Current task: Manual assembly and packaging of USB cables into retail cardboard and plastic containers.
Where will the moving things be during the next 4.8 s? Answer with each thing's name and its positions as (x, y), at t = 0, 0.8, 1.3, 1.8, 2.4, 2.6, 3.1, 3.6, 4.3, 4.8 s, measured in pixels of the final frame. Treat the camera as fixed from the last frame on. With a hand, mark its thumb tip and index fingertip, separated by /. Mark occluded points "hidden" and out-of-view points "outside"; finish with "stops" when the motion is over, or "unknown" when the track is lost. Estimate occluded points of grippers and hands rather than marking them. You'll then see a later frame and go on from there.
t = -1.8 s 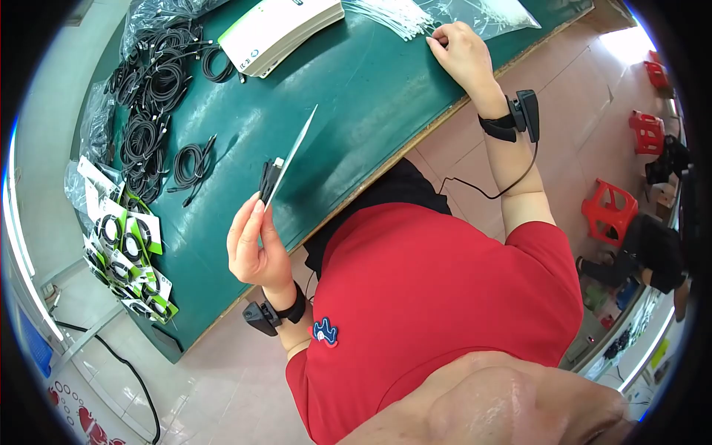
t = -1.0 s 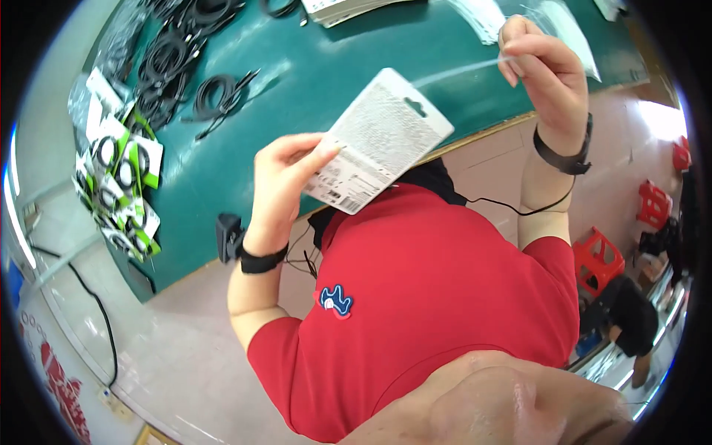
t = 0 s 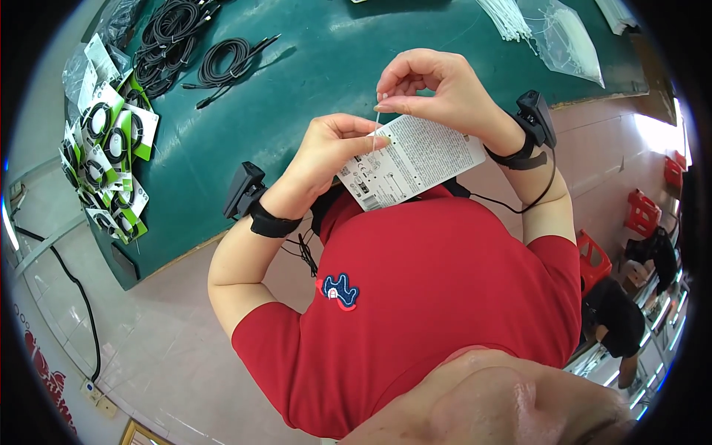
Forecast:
green and white packaging card: (409, 159) (406, 150) (405, 153) (407, 155) (400, 171) (400, 172) (399, 179) (398, 178) (401, 153) (400, 158)
white zip tie: (376, 122) (386, 114) (396, 104) (401, 97) (378, 136) (380, 138) hidden hidden (376, 107) (378, 127)
left hand: (384, 141)/(384, 133) (378, 132)/(378, 124) (380, 136)/(379, 129) (383, 141)/(383, 132) (383, 146)/(384, 135) (382, 145)/(383, 134) (393, 157)/(387, 143) (395, 156)/(388, 146) (375, 185)/(381, 174) (375, 181)/(384, 171)
right hand: (385, 108)/(381, 92) (413, 96)/(401, 89) (409, 76)/(404, 66) (406, 73)/(402, 66) (390, 132)/(391, 126) (391, 141)/(392, 135) (405, 151)/(395, 145) (416, 148)/(398, 148) (417, 120)/(412, 118) (377, 126)/(373, 121)

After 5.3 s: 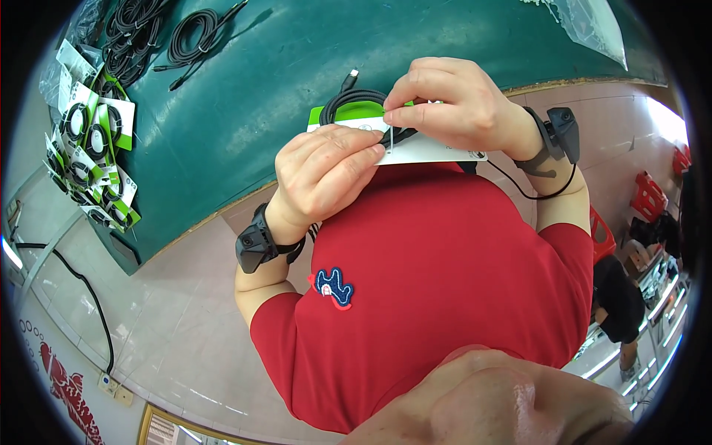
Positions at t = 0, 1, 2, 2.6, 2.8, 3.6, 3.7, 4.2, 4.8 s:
green and white packaging card: (397, 136) (399, 144) (366, 105) (368, 61) (369, 49) (384, 58) (393, 57) (386, 92) (380, 107)
coiled black USB cable: (358, 111) (354, 105) hidden hidden (330, 56) (346, 63) (335, 68) (341, 95) (367, 113)
white zip tie: (392, 133) (389, 138) (354, 88) (352, 101) (364, 104) (363, 93) (373, 102) (380, 129) (393, 138)
left hand: (369, 154)/(374, 148) (369, 150)/(373, 143) (348, 96)/(337, 83) (328, 79)/(313, 69) (334, 87)/(322, 83) (336, 94)/(330, 89) (340, 95)/(338, 92) (357, 126)/(361, 123) (379, 151)/(379, 142)
right hand: (407, 116)/(397, 113) (413, 128)/(395, 118) (401, 90)/(384, 81) (389, 130)/(376, 124) (382, 119)/(367, 106) (377, 114)/(369, 105) (384, 122)/(374, 115) (462, 52)/(449, 41) (410, 139)/(399, 128)

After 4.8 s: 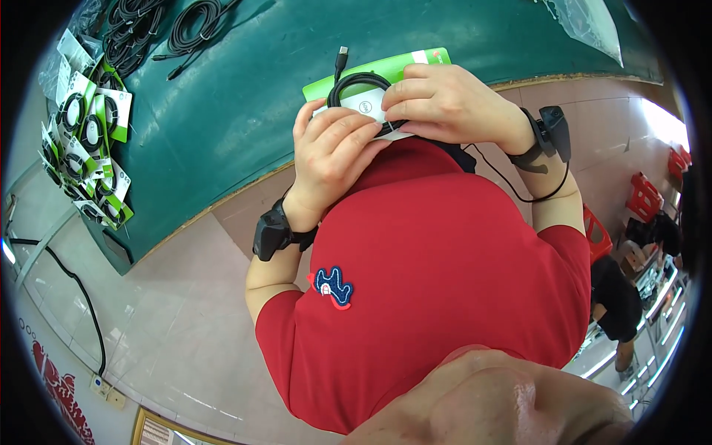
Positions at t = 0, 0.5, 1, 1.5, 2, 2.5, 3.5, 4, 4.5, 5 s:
green and white packaging card: (378, 96) (380, 100) (378, 103) (381, 105) (384, 109) (384, 109) (383, 109) (381, 110) (381, 114) (388, 124)
coiled black USB cable: (365, 101) (367, 100) (374, 104) (378, 107) (380, 108) (381, 109) (383, 111) (386, 109) (381, 111) (390, 126)
white zip tie: (390, 127) (391, 128) (389, 129) (387, 132) (387, 133) (388, 135) (386, 136) (388, 135) (390, 138) (399, 149)
left hand: (377, 140)/(377, 130) (376, 140)/(376, 132) (351, 101)/(360, 84) (348, 103)/(367, 85) (349, 104)/(372, 86) (351, 109)/(372, 88) (349, 110)/(371, 90) (356, 105)/(371, 89) (364, 97)/(364, 79) (368, 116)/(365, 94)
right hand: (408, 128)/(397, 116) (400, 119)/(392, 100) (394, 89)/(384, 71) (411, 116)/(399, 91) (407, 99)/(393, 80) (393, 75)/(378, 64) (399, 98)/(395, 81) (392, 90)/(386, 71) (393, 96)/(391, 78) (398, 109)/(395, 91)

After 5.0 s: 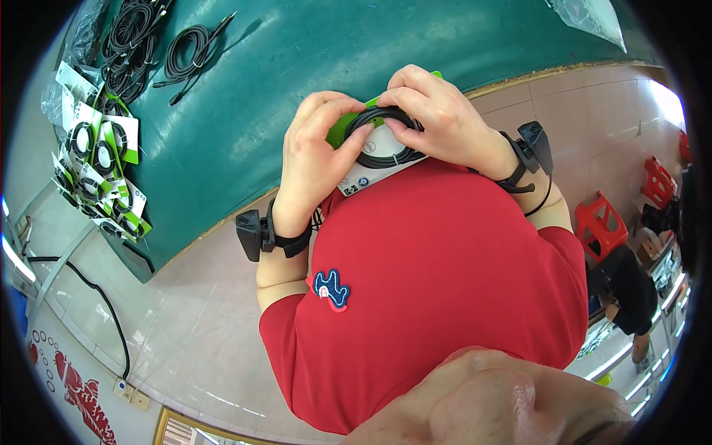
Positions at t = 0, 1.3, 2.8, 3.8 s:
green and white packaging card: (383, 136) (404, 147) (394, 145) (391, 156)
coiled black USB cable: (385, 137) (389, 160) (387, 167) (392, 184)
white zip tie: (395, 159) (396, 179) (364, 115) (365, 116)
white zip tie: hidden hidden (382, 80) (374, 105)
left hand: (364, 128)/(358, 108) (368, 152)/(367, 136) (358, 180)/(361, 175) (362, 192)/(364, 192)
right hand: (393, 119)/(386, 102) (542, 3)/(548, 4) (376, 28)/(372, 31) (365, 73)/(364, 77)

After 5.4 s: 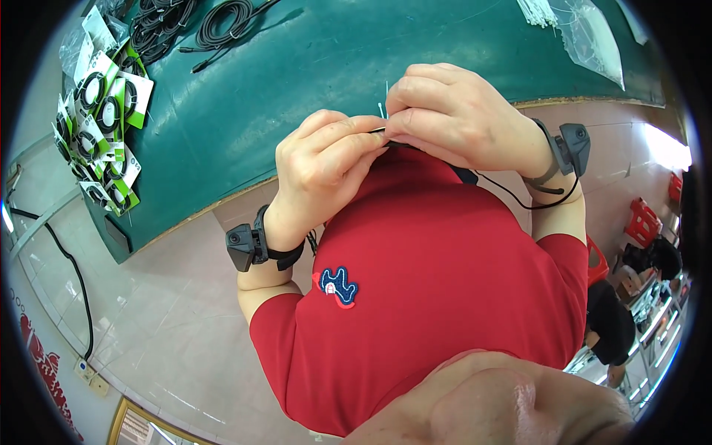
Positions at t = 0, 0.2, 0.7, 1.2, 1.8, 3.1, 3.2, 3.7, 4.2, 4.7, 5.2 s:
green and white packaging card: (378, 130) (375, 127) (377, 116) (379, 112) (415, 127) (396, 146) (396, 146) (396, 142) (396, 142) (395, 143) (408, 93)
coiled black USB cable: hidden hidden (397, 136) (400, 140) (409, 139) (396, 137) (396, 137) (395, 135) (394, 135) (395, 137) (385, 106)
white zip tie: (387, 91) (385, 91) (382, 94) (384, 94) (379, 101) (415, 160) (415, 160) (414, 159) (414, 159) (414, 160) (414, 135)
white zip tie: (382, 111) (380, 110) (382, 119) (372, 106) (412, 156) (382, 102) (382, 102) (385, 107) (384, 109) (379, 112) (349, 81)
left hand: (374, 144)/(377, 138) (374, 141)/(376, 135) (375, 134)/(377, 127) (376, 132)/(377, 124) (373, 153)/(381, 145) (378, 120)/(374, 111) (377, 121)/(373, 111) (377, 119)/(371, 110) (378, 120)/(371, 109) (377, 120)/(372, 110) (343, 98)/(338, 80)
right hand: (403, 141)/(394, 125) (407, 144)/(392, 129) (408, 128)/(395, 114) (395, 127)/(396, 114) (425, 173)/(423, 183) (392, 107)/(391, 98) (390, 107)/(390, 101) (395, 111)/(394, 105) (396, 115)/(396, 110) (398, 120)/(397, 114) (446, 52)/(433, 27)

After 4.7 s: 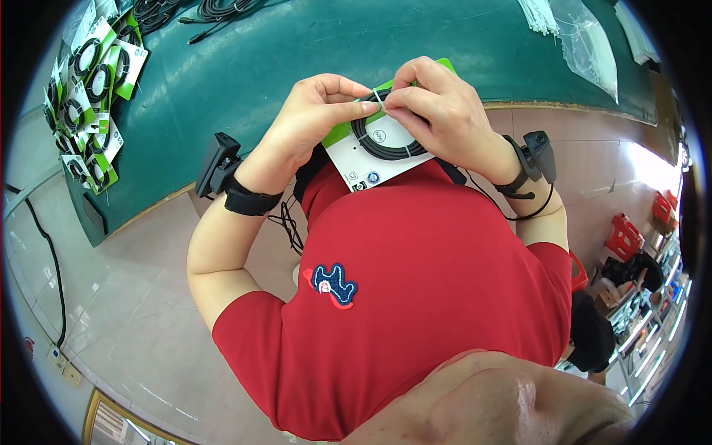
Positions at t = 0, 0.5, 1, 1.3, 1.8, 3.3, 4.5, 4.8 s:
green and white packaging card: (389, 131) (410, 79) (431, 66) (428, 62) (442, 78) (373, 43) (378, 69) (376, 67)
coiled black USB cable: (389, 125) (385, 89) (394, 81) (401, 79) (416, 100) (379, 47) (377, 71) (378, 74)
white zip tie: (407, 150) (412, 121) (422, 119) (430, 110) (444, 126) (394, 74) (388, 83) (398, 95)
white zip tie: (377, 97) (351, 61) (361, 53) (366, 52) (384, 79) (349, 52) hidden hidden
left hand: (373, 106)/(368, 97) (344, 76)/(340, 59) (353, 69)/(353, 48) (357, 69)/(357, 45) (366, 86)/(377, 59) (336, 52)/(357, 49) (373, 118)/(370, 87) (373, 111)/(369, 92)
right hand: (395, 107)/(395, 100) (451, 44)/(440, 20) (411, 65)/(395, 30) (415, 79)/(405, 42) (460, 58)/(415, 30) (390, 29)/(384, 10) (403, 107)/(395, 89) (410, 99)/(405, 82)

